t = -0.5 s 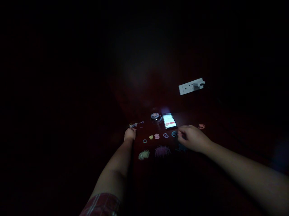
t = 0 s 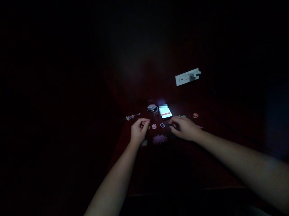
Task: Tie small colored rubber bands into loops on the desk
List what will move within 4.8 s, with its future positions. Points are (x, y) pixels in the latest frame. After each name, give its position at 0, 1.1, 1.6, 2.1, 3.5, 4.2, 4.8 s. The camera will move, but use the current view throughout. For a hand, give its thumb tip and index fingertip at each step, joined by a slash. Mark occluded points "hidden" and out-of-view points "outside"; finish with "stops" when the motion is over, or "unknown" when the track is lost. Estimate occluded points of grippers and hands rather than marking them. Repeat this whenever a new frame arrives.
thin pale rubber band strand: (149, 121) (165, 132) (165, 133) (166, 133) (166, 134) (167, 135) (164, 133)
left hand: (147, 123)/(147, 122) (163, 136)/(163, 131) (163, 135)/(164, 134) (164, 135)/(164, 134) (165, 136)/(166, 136) (164, 137)/(166, 137) (161, 133)/(161, 133)
right hand: (171, 127)/(171, 127) (168, 133)/(169, 135) (169, 133)/(167, 135) (169, 134)/(167, 134) (167, 135)/(170, 138) (167, 137)/(169, 139) (168, 131)/(171, 135)

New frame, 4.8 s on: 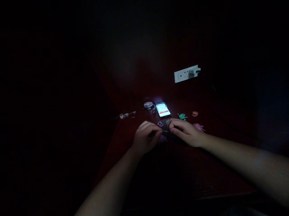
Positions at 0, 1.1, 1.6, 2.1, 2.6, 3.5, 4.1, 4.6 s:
thin pale rubber band strand: (164, 131) (166, 132) (164, 132) (154, 134) hidden hidden hidden hidden
left hand: (161, 132)/(162, 132) (163, 134)/(162, 134) (161, 134)/(159, 134) (152, 136)/(152, 137) (151, 136)/(150, 138) (150, 137)/(151, 138) (150, 136)/(150, 136) (131, 123)/(130, 119)

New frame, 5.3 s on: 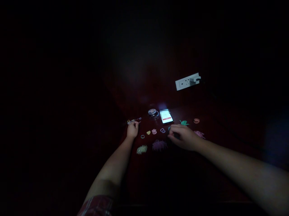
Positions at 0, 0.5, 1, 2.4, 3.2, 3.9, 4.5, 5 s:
thin purple rubber band strand: (138, 124) (167, 137) (166, 140) (163, 142) stops
left hand: (138, 122)/(139, 123) (162, 135)/(162, 138) (162, 138)/(162, 142) (165, 141)/(165, 143) stops
right hand: (170, 135)/(174, 138) (167, 140)/(170, 139) (169, 137)/(172, 142) (169, 138)/(172, 141) (168, 140)/(171, 142) (170, 140)/(173, 141) stops

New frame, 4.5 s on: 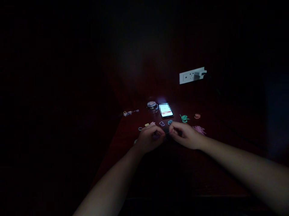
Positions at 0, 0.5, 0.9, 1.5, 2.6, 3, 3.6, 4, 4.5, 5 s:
thin purple rubber band strand: (167, 134) (167, 133) (161, 133) (155, 134) hidden hidden hidden hidden hidden hidden
light purple rubber band loop: (138, 110) (138, 110) (138, 110) (138, 110) (138, 110) (138, 110) (135, 114) (134, 116) (170, 120) (171, 124)
left hand: (164, 135)/(163, 136) (164, 135)/(163, 136) (158, 134)/(157, 134) (154, 134)/(155, 134) (131, 123)/(130, 119) (136, 121)/(135, 119) (141, 114)/(139, 112) (133, 118)/(135, 117) (168, 120)/(167, 117) (170, 125)/(170, 122)
right hand: (171, 136)/(172, 136) (171, 136)/(173, 136) (173, 135)/(175, 135) (174, 133)/(175, 132) (173, 133)/(175, 133) (173, 132)/(175, 132) (175, 131)/(175, 132) (174, 129)/(175, 130) (170, 125)/(166, 121) (171, 124)/(170, 125)

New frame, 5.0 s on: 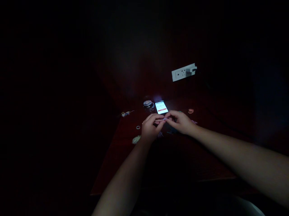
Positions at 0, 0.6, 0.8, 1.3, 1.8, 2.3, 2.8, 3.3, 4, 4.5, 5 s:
left hand: (164, 121)/(164, 118) (163, 123)/(165, 121) (164, 123)/(165, 123) (162, 123)/(162, 123) (163, 122)/(166, 120) (169, 132)/(171, 121) (164, 123)/(166, 119) (163, 122)/(163, 122) stops

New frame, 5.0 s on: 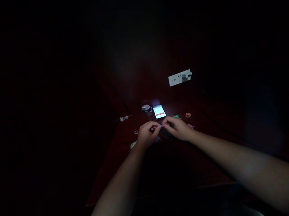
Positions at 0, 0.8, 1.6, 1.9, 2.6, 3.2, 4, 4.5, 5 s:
light purple rubber band loop: (162, 126) (162, 125) (163, 126) (162, 126) (163, 127) (153, 123) (155, 123) stops
left hand: (160, 127)/(160, 127) (160, 127)/(161, 127) (161, 128)/(161, 127) (161, 128)/(161, 127) (161, 129)/(161, 129) (153, 123)/(152, 123) (154, 123)/(152, 124) (135, 116)/(136, 117) (127, 121)/(125, 118)
right hand: (163, 125)/(164, 127) (163, 126)/(164, 127) (162, 127)/(166, 130) (164, 127)/(164, 128) (164, 127)/(166, 128) (169, 117)/(170, 120) stops

